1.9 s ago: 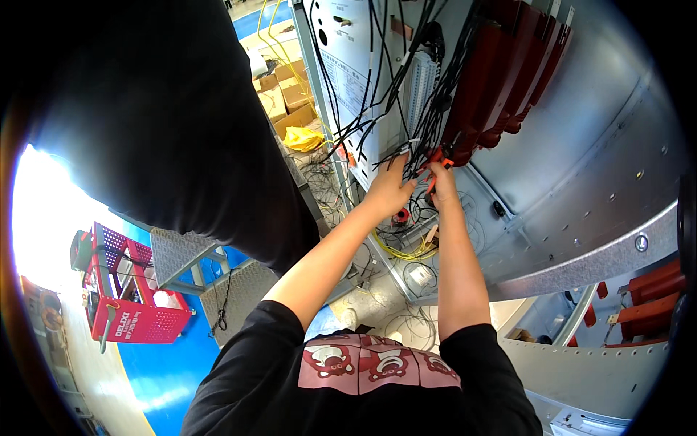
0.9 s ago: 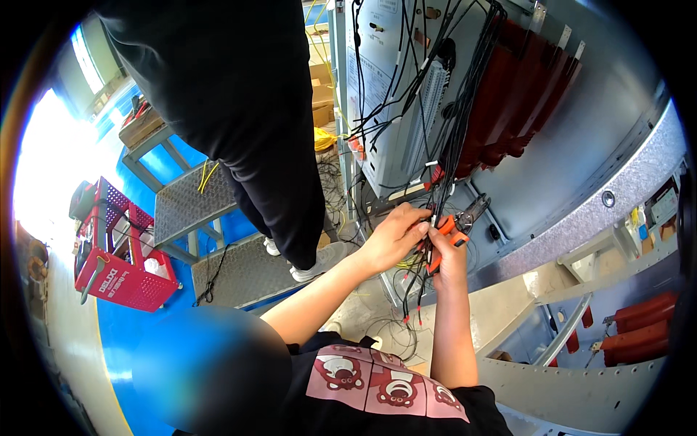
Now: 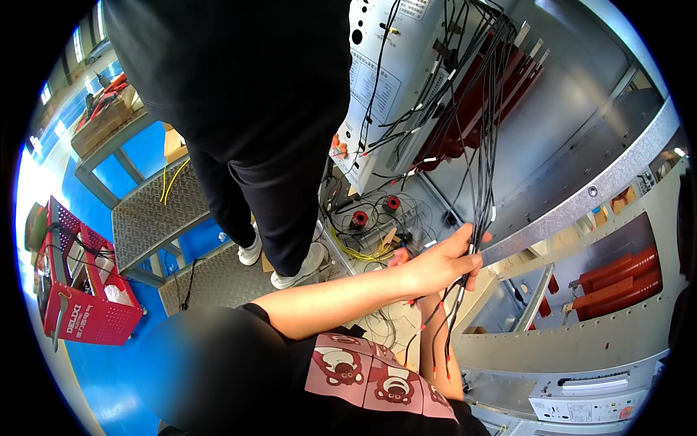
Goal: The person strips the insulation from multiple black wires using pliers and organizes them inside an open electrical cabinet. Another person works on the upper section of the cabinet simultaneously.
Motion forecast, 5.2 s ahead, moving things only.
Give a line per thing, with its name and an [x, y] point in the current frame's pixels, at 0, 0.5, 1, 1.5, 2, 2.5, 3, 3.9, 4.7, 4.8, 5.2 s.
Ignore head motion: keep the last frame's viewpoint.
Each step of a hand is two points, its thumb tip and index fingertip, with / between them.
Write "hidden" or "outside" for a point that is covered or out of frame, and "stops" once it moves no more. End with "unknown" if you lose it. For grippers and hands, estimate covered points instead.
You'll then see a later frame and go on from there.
orange-handled wire stripping pliers: [410, 192] [382, 175] [372, 165] [391, 192] [403, 261] [428, 256] [448, 178] [458, 192] [454, 178] [458, 179] [461, 182]
bundle of black wires with red tips: [484, 196] [509, 199] [502, 200] [480, 182] [424, 174] [412, 162] [414, 186] [428, 201] [420, 191] [427, 190] [437, 192]
left hand: [483, 260]/[492, 242] [503, 266]/[511, 249] [507, 261]/[513, 243] [498, 248]/[499, 231] [431, 208]/[427, 195] [402, 183]/[406, 177] [409, 223]/[410, 211] [417, 242]/[418, 232] [384, 240]/[389, 229] [384, 245]/[388, 234] [387, 263]/[398, 253]
right hand: [411, 255]/[410, 243] [372, 185]/[371, 172] [364, 178]/[363, 165] [390, 200]/[389, 190] [397, 269]/[395, 264] [415, 259]/[417, 255] [430, 176]/[433, 174] [442, 193]/[441, 182] [437, 177]/[437, 171] [441, 177]/[440, 171] [439, 182]/[439, 179]

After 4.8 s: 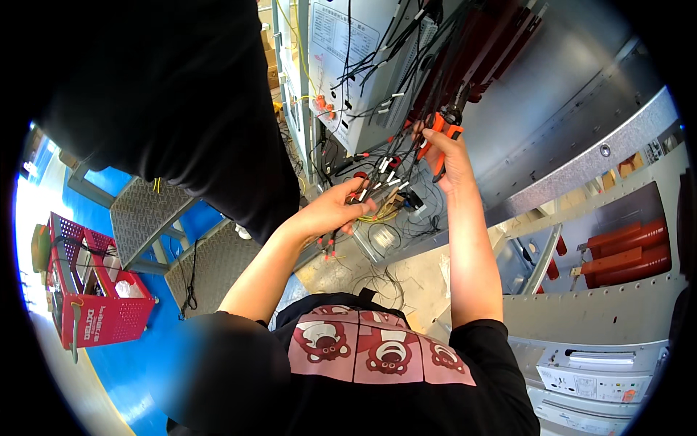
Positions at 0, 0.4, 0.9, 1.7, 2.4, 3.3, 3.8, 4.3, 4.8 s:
orange-handled wire stripping pliers: [445, 129] [449, 132] [489, 151] [481, 164] [451, 182] [495, 160] [594, 201] [529, 215] [527, 229]
bundle of black wires with red tips: [414, 144] [425, 145] [466, 153] [457, 173] [408, 187] [479, 158] [517, 181] [510, 220] [516, 230]
left hand: [369, 207]/[374, 194] [374, 226]/[386, 214] [336, 202]/[340, 191] [442, 223]/[435, 209] [399, 161]/[427, 176] [509, 158]/[523, 132] [525, 180]/[520, 182] [522, 211]/[525, 213] [533, 227]/[538, 229]
right hand: [426, 128]/[424, 122] [423, 134]/[424, 131] [472, 157]/[464, 150] [467, 162]/[445, 152] [452, 183]/[469, 165] [480, 167]/[507, 158] [563, 187]/[575, 182] [517, 232]/[535, 209] [512, 238]/[530, 221]

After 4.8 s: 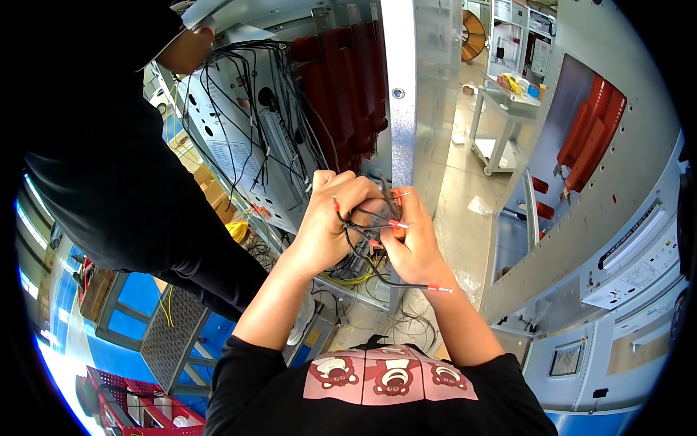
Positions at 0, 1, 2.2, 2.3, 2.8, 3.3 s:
orange-handled wire stripping pliers: [394, 207] [466, 200] [474, 183] [471, 185] [479, 202] [450, 222]
bundle of black wires with red tips: [357, 218] [393, 205] [402, 197] [394, 201] [420, 205] [418, 198]
left hand: [376, 205]/[375, 203] [383, 210]/[392, 186] [412, 214]/[410, 195] [411, 220]/[411, 190] [421, 207]/[407, 206] [418, 212]/[415, 207]
right hand: [386, 224]/[391, 199] [421, 197]/[433, 181] [428, 202]/[433, 176] [429, 201]/[432, 178] [436, 211]/[438, 194] [425, 223]/[453, 165]

